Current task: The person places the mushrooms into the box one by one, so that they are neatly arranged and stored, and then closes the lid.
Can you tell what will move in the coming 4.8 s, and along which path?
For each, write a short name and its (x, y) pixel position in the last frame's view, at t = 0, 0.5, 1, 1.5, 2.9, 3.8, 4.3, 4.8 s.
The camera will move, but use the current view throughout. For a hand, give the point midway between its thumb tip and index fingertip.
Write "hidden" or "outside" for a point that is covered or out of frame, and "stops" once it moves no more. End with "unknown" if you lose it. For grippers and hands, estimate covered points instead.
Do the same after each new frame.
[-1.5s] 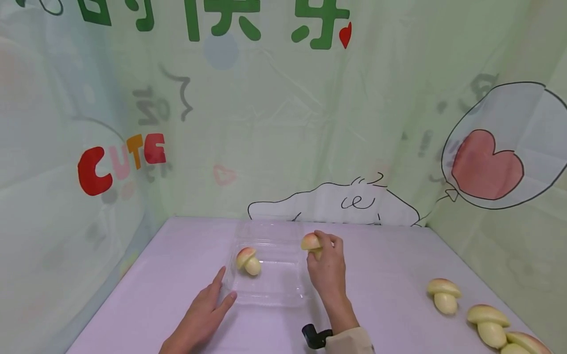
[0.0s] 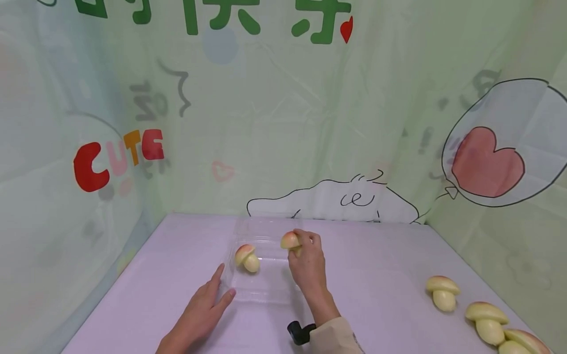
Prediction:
pale yellow toy mushroom with pink cap: (293, 244) (287, 246) (281, 247) (277, 250) (271, 256) stops
right hand: (306, 241) (300, 243) (294, 244) (290, 246) (284, 252) stops

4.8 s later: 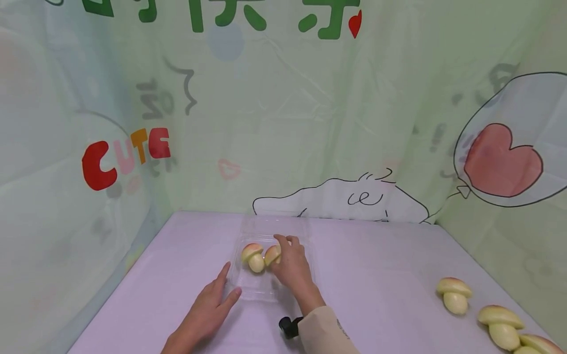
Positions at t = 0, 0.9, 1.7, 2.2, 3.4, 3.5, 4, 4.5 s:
right hand: (288, 250) (300, 242) (313, 238) (322, 236) (346, 239) (350, 240) (365, 245) (390, 251)

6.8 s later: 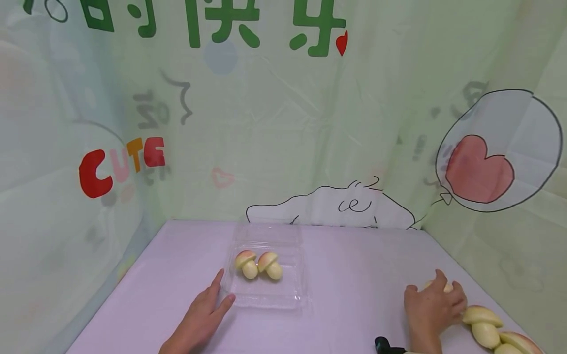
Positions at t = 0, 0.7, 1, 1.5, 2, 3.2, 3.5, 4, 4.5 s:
pale yellow toy mushroom with pink cap: (440, 296) (439, 295) (435, 293) (431, 287) (416, 273) (395, 262) (389, 259) (377, 254) (363, 252)
right hand: (442, 280) (443, 287) (444, 287) (442, 283) (429, 270) (409, 260) (403, 258) (390, 253) (377, 249)

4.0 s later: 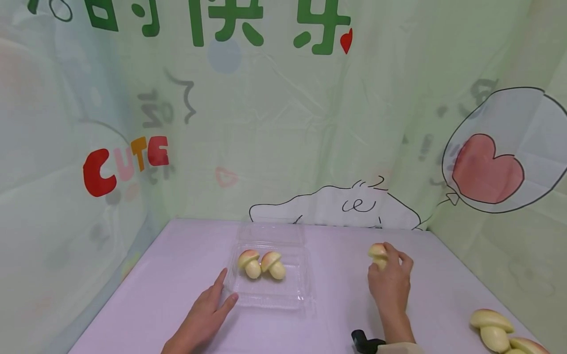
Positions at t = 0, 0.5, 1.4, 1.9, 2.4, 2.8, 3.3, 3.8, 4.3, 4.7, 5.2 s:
pale yellow toy mushroom with pink cap: (381, 256) (367, 253) (343, 248) (332, 247) (319, 249) (309, 248) (300, 251) (295, 254) (293, 259) (293, 261) (292, 265)
right hand: (395, 254) (381, 250) (356, 247) (345, 246) (331, 248) (321, 247) (312, 251) (306, 255) (305, 257) stops

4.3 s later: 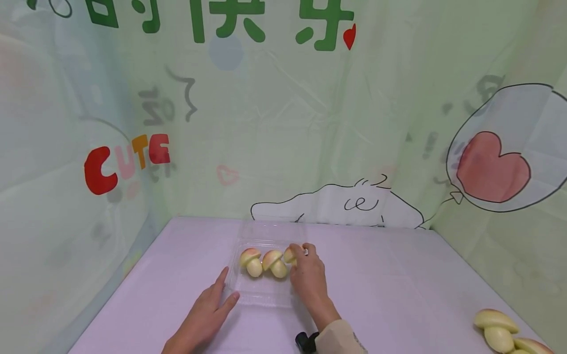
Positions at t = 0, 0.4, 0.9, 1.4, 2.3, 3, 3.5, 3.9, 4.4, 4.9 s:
right hand: (307, 256) (306, 258) (305, 259) (305, 259) (286, 261) (286, 260) (287, 258) (298, 247) (317, 248) (341, 250)

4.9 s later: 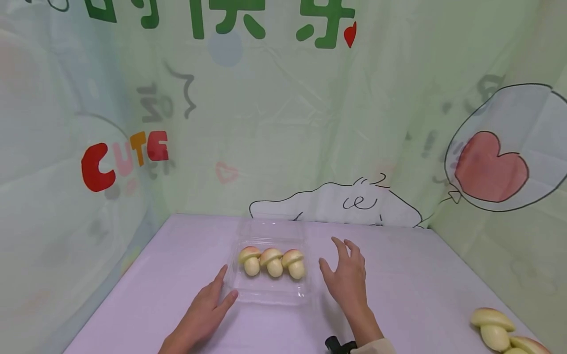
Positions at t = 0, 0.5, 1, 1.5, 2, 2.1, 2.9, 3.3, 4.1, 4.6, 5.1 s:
pale yellow toy mushroom with pink cap: (493, 328) (493, 328) (493, 328) (493, 328) (493, 328) (493, 328) (493, 328) (493, 328) (493, 328) (493, 324) (476, 317)
right hand: (340, 249) (361, 255) (383, 261) (406, 269) (421, 275) (426, 277) (460, 288) (477, 297) (475, 306) (484, 313) (482, 310)

